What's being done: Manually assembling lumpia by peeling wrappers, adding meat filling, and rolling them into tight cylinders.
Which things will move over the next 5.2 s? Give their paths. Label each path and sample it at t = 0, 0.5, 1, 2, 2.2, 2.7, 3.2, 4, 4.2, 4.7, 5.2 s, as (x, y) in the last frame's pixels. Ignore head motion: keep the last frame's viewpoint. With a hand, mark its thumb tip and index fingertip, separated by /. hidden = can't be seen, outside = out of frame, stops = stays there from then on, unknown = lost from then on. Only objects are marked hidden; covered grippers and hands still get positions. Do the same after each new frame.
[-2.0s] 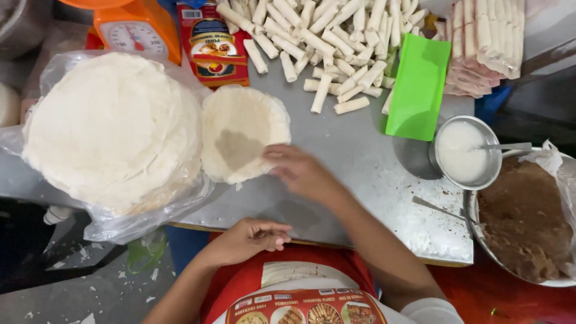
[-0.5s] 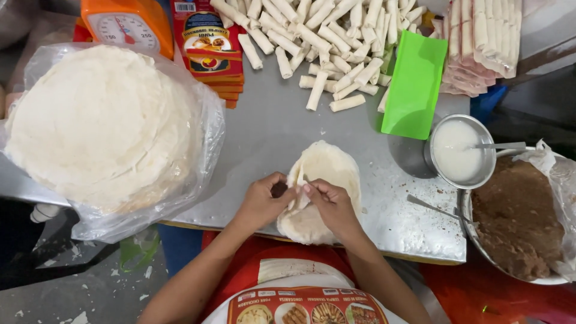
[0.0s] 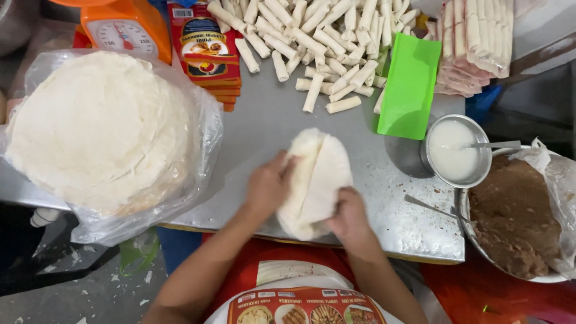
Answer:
small stack of round wrappers: (299, 184) (245, 131) stops
thin lumpia wrapper: (327, 180) (416, 176) (348, 191) (326, 201) (358, 192) (429, 161) (348, 171) (327, 188) stops
thin lumpia wrapper: hidden hidden hidden hidden (303, 192) (245, 133) hidden hidden hidden hidden hidden
left hand: (296, 163)/(288, 153) (310, 166)/(300, 155) (306, 195)/(309, 176) (325, 196)/(325, 190) (288, 172)/(293, 165) (235, 142)/(216, 121) (337, 216)/(331, 206) (319, 227)/(318, 222) (315, 228)/(321, 224) stops
right hand: (332, 196)/(328, 186) (384, 187)/(385, 179) (321, 194)/(316, 185) (327, 186)/(326, 195) (373, 176)/(371, 176) (444, 154)/(437, 157) (409, 173)/(432, 147) (340, 175)/(355, 152) (311, 191)/(314, 161) (385, 190)/(400, 172) (507, 263)/(509, 259)

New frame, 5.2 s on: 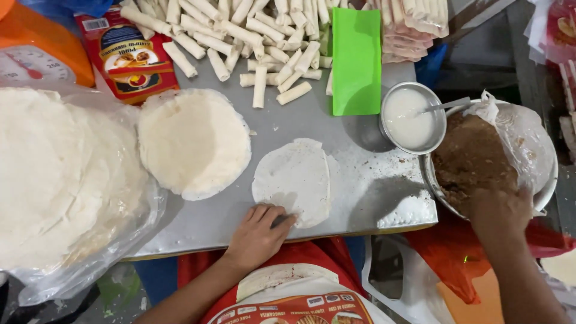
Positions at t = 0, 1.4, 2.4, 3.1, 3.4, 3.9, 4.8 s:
thin lumpia wrapper: (292, 183) (292, 183) (296, 170) (296, 172) (297, 170) (285, 182) (288, 183)
metal fork: hidden (332, 193) (409, 183) stops
left hand: (287, 222)/(294, 218) (289, 226)/(288, 227) (287, 195)/(293, 179) (273, 203)/(275, 194) (273, 186)/(273, 184) (279, 219)/(288, 195) (287, 191)/(288, 190)
right hand: (477, 216)/(479, 212) (366, 195)/(347, 193) (293, 196)/(294, 184) (314, 199)/(310, 188) (337, 189)/(326, 183) (304, 216)/(290, 191) (295, 194)/(293, 192)

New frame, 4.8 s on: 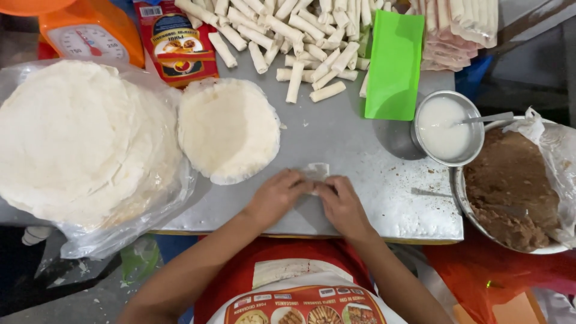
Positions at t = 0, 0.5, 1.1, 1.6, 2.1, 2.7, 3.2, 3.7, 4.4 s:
thin lumpia wrapper: hidden hidden hidden hidden (263, 159) (299, 179) stops
left hand: (310, 187)/(311, 187) (310, 180)/(317, 180) (298, 163)/(296, 137) (282, 208)/(287, 198) (236, 200)/(252, 199) (268, 201)/(266, 187) (268, 200)/(267, 188) (279, 210)/(275, 192) (302, 228)/(295, 216)
right hand: (318, 190)/(316, 189) (320, 186)/(320, 179) (317, 179)/(306, 175) (283, 143)/(277, 117) (291, 188)/(283, 185) (322, 215)/(325, 198) (321, 215)/(325, 198) (322, 216)/(335, 191) (423, 135)/(450, 110)

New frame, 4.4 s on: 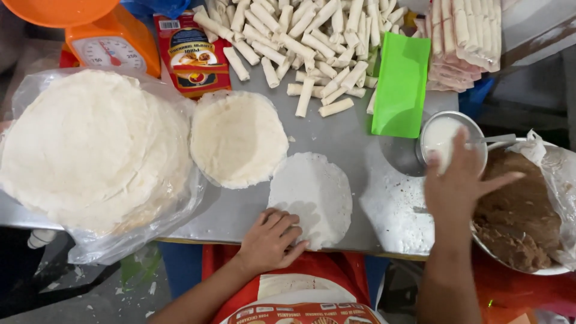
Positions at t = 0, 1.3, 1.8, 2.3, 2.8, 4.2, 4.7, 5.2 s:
thin lumpia wrapper: (311, 199) (311, 199) (311, 199) (311, 199) (311, 199) (312, 186) stops
metal fork: (421, 211) hidden (570, 261) (456, 221) (338, 220) (435, 214) stops
dollop of brown meat filling: hidden hidden hidden (420, 204) (302, 216) hidden hidden hidden
left hand: (308, 243)/(301, 231) (307, 241)/(312, 233) (306, 242)/(313, 232) (303, 245)/(308, 234) (305, 247)/(302, 244) (306, 206)/(310, 186) (305, 212)/(303, 204) (284, 198)/(287, 197)
right hand: (429, 156)/(454, 133) (489, 244)/(492, 239) (575, 287)/outside (494, 258)/(471, 230) (375, 233)/(347, 222) (370, 199)/(373, 179) (335, 216)/(326, 206) (346, 210)/(338, 203)

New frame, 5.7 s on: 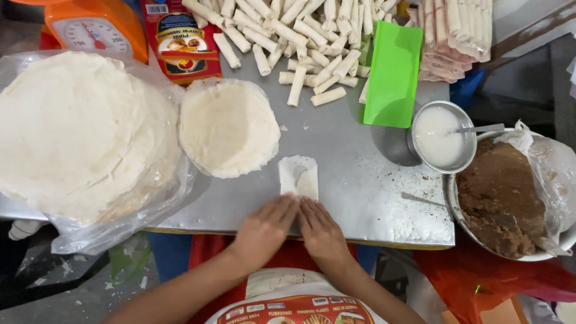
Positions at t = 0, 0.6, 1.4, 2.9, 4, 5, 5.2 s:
small stack of round wrappers: (229, 127) (229, 127) (229, 127) (263, 150) (279, 175) (224, 78) (224, 78)
thin lumpia wrapper: (299, 181) (303, 183) (305, 167) hidden hidden hidden hidden
few layered lumpia wrappers: hidden hidden hidden hidden (351, 197) (326, 176) (326, 176)
left hand: (281, 217)/(294, 199) (298, 198)/(298, 192) (294, 167)/(296, 166) (241, 187)/(257, 189) (247, 144)/(244, 141) (285, 177)/(290, 167) (294, 178)/(292, 169)
right hand: (310, 222)/(296, 204) (307, 198)/(303, 190) (314, 172)/(312, 164) (283, 186)/(284, 188) (376, 223)/(379, 190) (315, 191)/(323, 197) (309, 189)/(318, 195)

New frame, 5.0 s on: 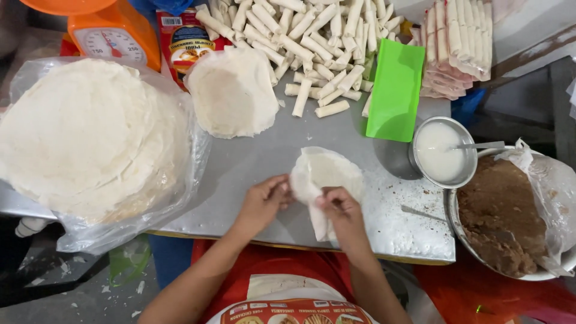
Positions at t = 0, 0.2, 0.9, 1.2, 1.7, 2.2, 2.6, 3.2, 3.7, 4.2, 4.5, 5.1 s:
thin lumpia wrapper: hidden hidden (320, 199) (363, 194) (275, 194) (344, 171) (317, 194) stops
few layered lumpia wrappers: (328, 187) (328, 187) (291, 187) (239, 167) (241, 152) stops
metal fork: (427, 215) (427, 215) (427, 215) (427, 215) (427, 215) (427, 215) (427, 215) (427, 215) (427, 215) (507, 213) (560, 211) hidden
left hand: (287, 187)/(293, 177) (296, 188)/(295, 178) (297, 182)/(290, 172) (205, 141)/(212, 149) (271, 210)/(274, 166) (305, 189)/(329, 184) (292, 226)/(299, 223) (294, 234)/(298, 231) stops
right hand: (316, 202)/(325, 208) (311, 200)/(320, 206) (325, 197)/(325, 184) (392, 179)/(388, 185) (294, 202)/(287, 188) (405, 189)/(395, 166) (427, 165)/(435, 147) (289, 195)/(295, 163) (326, 183)/(338, 159) (513, 269)/(515, 269) (557, 250)/(572, 229) (521, 247)/(549, 226)

